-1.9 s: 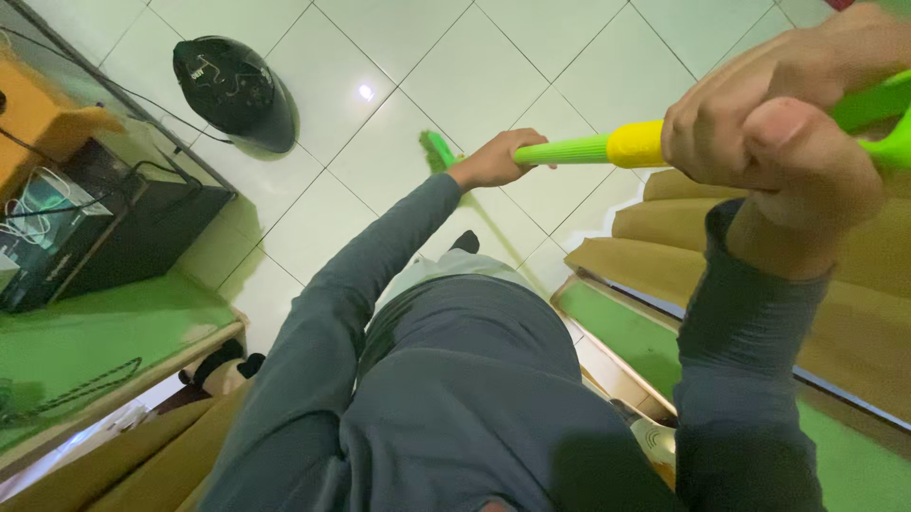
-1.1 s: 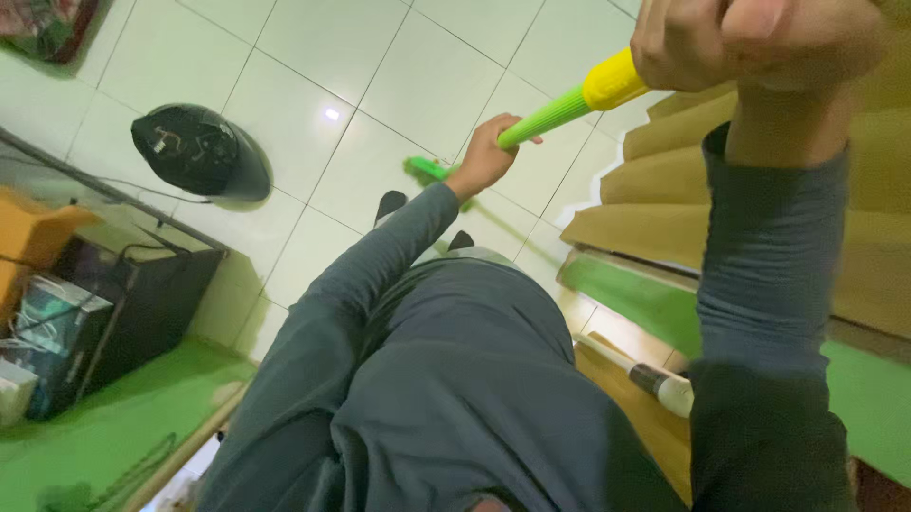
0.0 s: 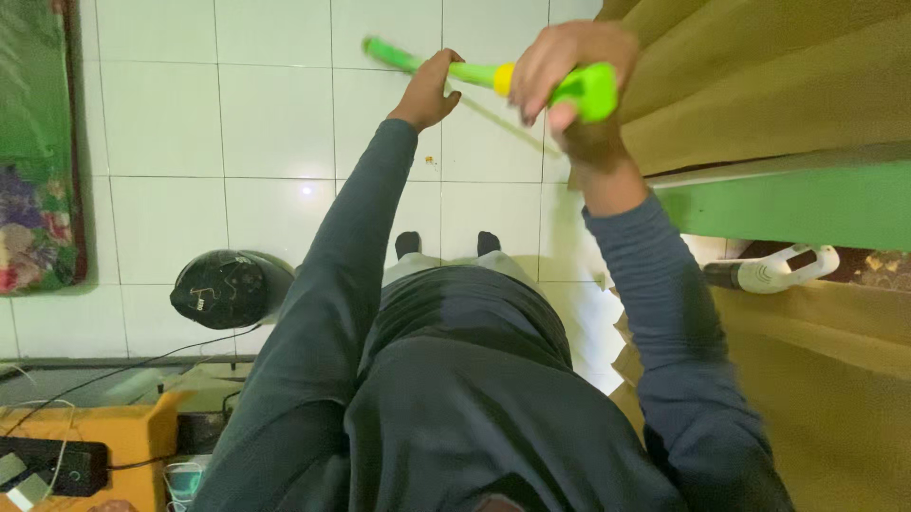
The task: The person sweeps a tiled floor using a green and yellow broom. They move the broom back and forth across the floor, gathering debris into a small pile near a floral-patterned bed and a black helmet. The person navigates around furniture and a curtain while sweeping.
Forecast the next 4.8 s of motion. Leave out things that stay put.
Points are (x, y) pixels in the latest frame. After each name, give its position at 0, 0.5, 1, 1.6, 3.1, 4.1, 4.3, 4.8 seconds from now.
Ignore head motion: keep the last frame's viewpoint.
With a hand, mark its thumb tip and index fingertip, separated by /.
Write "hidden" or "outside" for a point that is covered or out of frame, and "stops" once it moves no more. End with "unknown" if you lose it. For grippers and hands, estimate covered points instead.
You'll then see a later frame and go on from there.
green and yellow broom: (467, 73) (510, 128) (523, 105) (561, 184) (532, 194) (477, 192) (450, 176) (428, 156)
left hand: (461, 94)/(460, 64) (499, 142)/(493, 136) (533, 118)/(518, 110) (559, 195)/(541, 190) (551, 210)/(546, 198) (488, 195)/(476, 194) (455, 182)/(446, 179) (437, 163)/(446, 153)
right hand: (552, 120)/(538, 108) (819, 91)/(688, 139) (616, 123)/(582, 144) (778, 229)/(729, 216) (599, 168)/(645, 169) (701, 290)/(661, 276) (710, 236)/(680, 235) (563, 139)/(566, 153)

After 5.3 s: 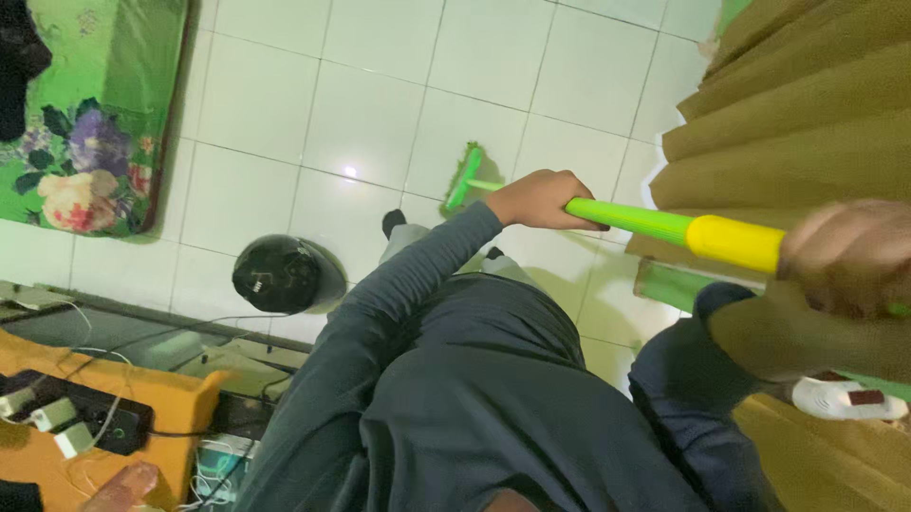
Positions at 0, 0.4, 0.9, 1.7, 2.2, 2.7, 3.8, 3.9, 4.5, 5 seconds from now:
green and yellow broom: (598, 212) (409, 111) (249, 101) (343, 85) (397, 109) (311, 10) outside outside outside outside
left hand: (598, 233)/(579, 224) (422, 130)/(419, 125) (274, 111)/(278, 107) (396, 122)/(403, 127) (445, 141)/(458, 135) (342, 54)/(360, 13) (458, 34)/(482, 16) (466, 35)/(484, 16) outside outside
right hand: (898, 275)/(836, 305) (619, 71)/(605, 80) (261, 84)/(274, 99) (351, 12)/(354, 48) (372, 77)/(391, 104) outside/(412, 12) outside outside outside outside

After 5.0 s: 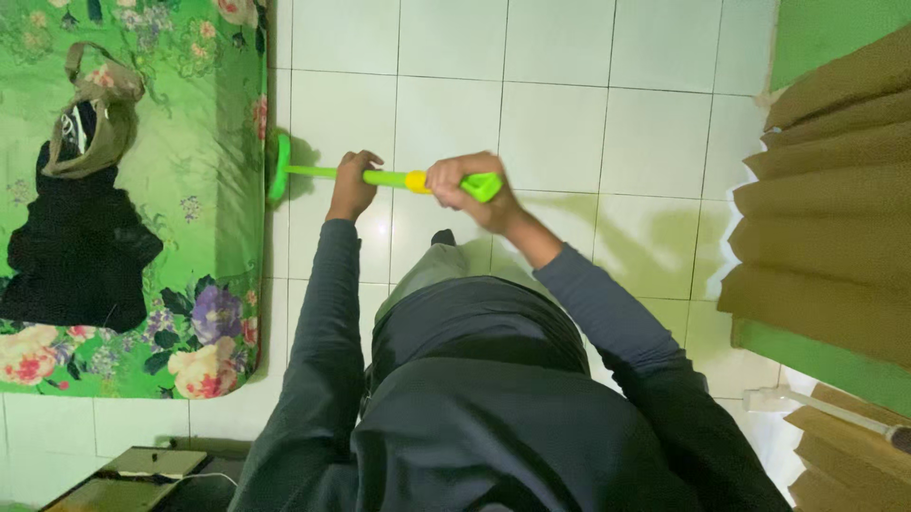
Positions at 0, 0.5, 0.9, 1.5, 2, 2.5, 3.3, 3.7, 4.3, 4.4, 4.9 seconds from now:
green and yellow broom: (382, 178) (425, 169) (496, 180) (431, 157) (581, 156) (628, 133) (369, 31) (431, 8) (459, 2) outside outside
left hand: (380, 173)/(382, 163) (443, 179)/(439, 170) (507, 192)/(501, 188) (432, 167)/(430, 169) (575, 178)/(583, 167) (615, 161)/(639, 141) (385, 54)/(371, 58) (442, 51)/(439, 48) (492, 73)/(494, 65) (499, 72)/(499, 66) (449, 15)/(457, 7)
right hand: (445, 189)/(467, 200) (528, 148)/(523, 171) (700, 211)/(686, 219) (454, 154)/(486, 166) (613, 139)/(659, 153) (655, 132)/(694, 142) (374, 10)/(402, 24) outside outside outside outside

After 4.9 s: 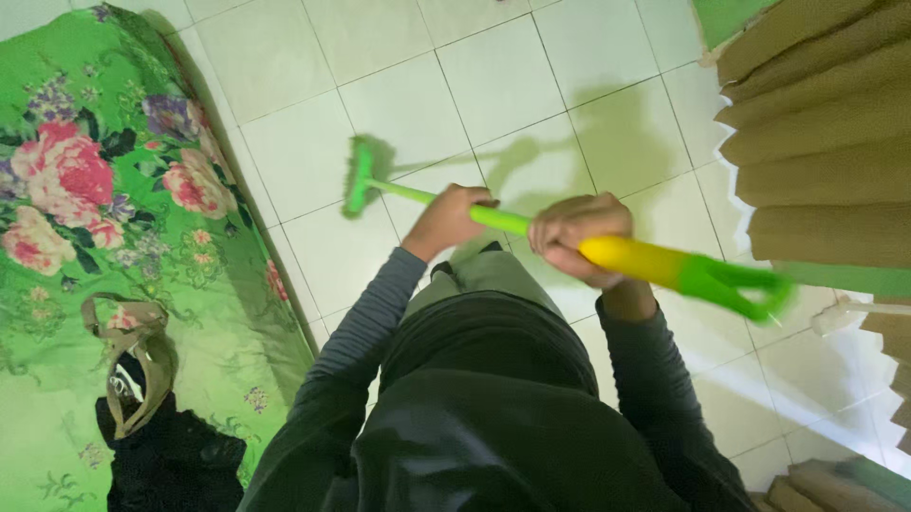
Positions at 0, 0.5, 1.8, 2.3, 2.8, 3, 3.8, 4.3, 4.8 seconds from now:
green and yellow broom: (491, 216) (438, 214) (654, 175) (578, 40) (531, 62) (563, 84) (636, 139) (633, 173) (678, 235)
left hand: (490, 220)/(492, 208) (430, 214)/(442, 201) (635, 212)/(646, 210) (545, 96)/(562, 88) (506, 96)/(525, 88) (538, 120)/(549, 123) (600, 201)/(617, 202) (613, 215)/(607, 225) (611, 258)/(622, 274)
right hand: (544, 251)/(578, 260) (463, 236)/(489, 238) (683, 137)/(719, 168) outside/(664, 25) (586, 16)/(584, 50) (627, 29)/(637, 72) (605, 84)/(642, 103) (591, 106)/(608, 125) (698, 248)/(717, 283)

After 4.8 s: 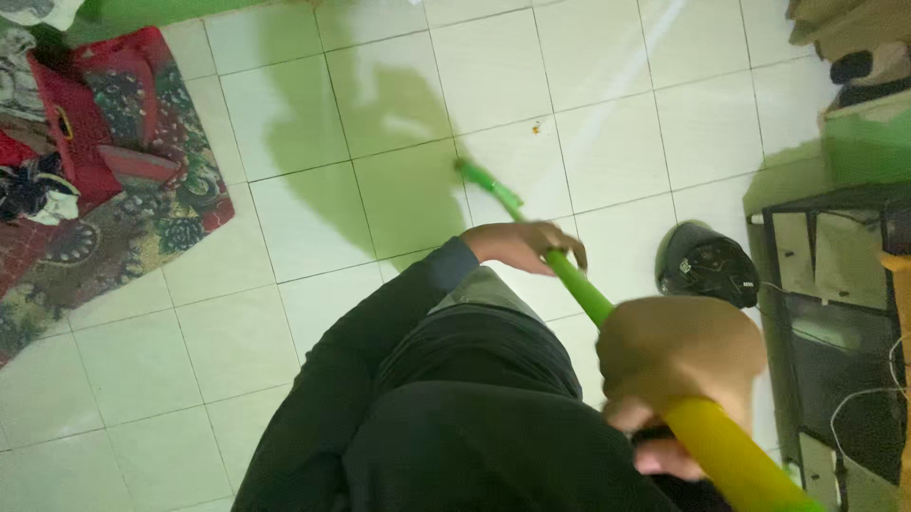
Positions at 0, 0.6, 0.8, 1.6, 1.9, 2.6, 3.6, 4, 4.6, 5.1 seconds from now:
green and yellow broom: (562, 267) (551, 209) (532, 169) (521, 98) (519, 160) (491, 297) (521, 217) (548, 178) (522, 57) (606, 52)
left hand: (553, 273)/(571, 264) (548, 227)/(560, 228) (532, 202)/(538, 202) (520, 151)/(529, 157) (501, 225)/(516, 226) (461, 317)/(462, 323) (502, 240)/(500, 225) (534, 217)/(517, 201) (488, 104)/(491, 95) (567, 113)/(582, 115)
right hand: (639, 449)/(668, 403) (567, 338)/(595, 289) (510, 267)/(544, 225) (458, 87)/(507, 108) (526, 124)/(531, 184) (527, 220)/(503, 260) (545, 262)/(514, 276) (600, 238)/(565, 261) outside/(646, 40) outside

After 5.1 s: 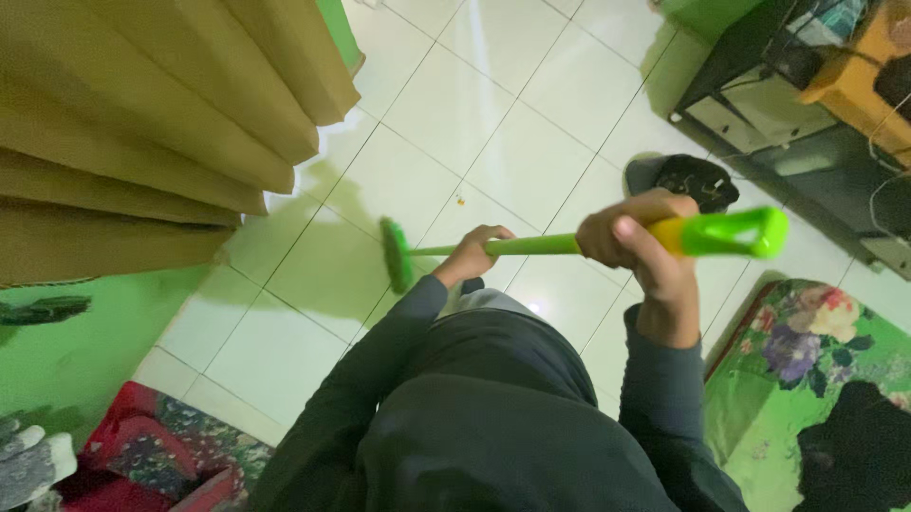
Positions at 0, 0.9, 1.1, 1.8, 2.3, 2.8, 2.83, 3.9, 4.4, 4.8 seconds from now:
green and yellow broom: (510, 246) (404, 269) (334, 316) (210, 400) (212, 363) (246, 310) (249, 308) (256, 270) (330, 282) (392, 293)
left hand: (500, 250)/(512, 242) (408, 251)/(404, 264) (339, 308)/(336, 306) (229, 376)/(229, 373) (243, 338)/(246, 336) (293, 277)/(299, 283) (298, 275)/(304, 281) (292, 245)/(297, 240) (372, 274)/(377, 265) (423, 281)/(407, 284)
right hand: (624, 222)/(636, 254) (512, 248)/(531, 252) (395, 290)/(427, 285) (218, 438)/(229, 424) (184, 421)/(215, 416) (168, 375)/(205, 389) (171, 370)/(207, 386) (242, 328)/(277, 330) (343, 342)/(382, 357) (462, 363)/(475, 371)

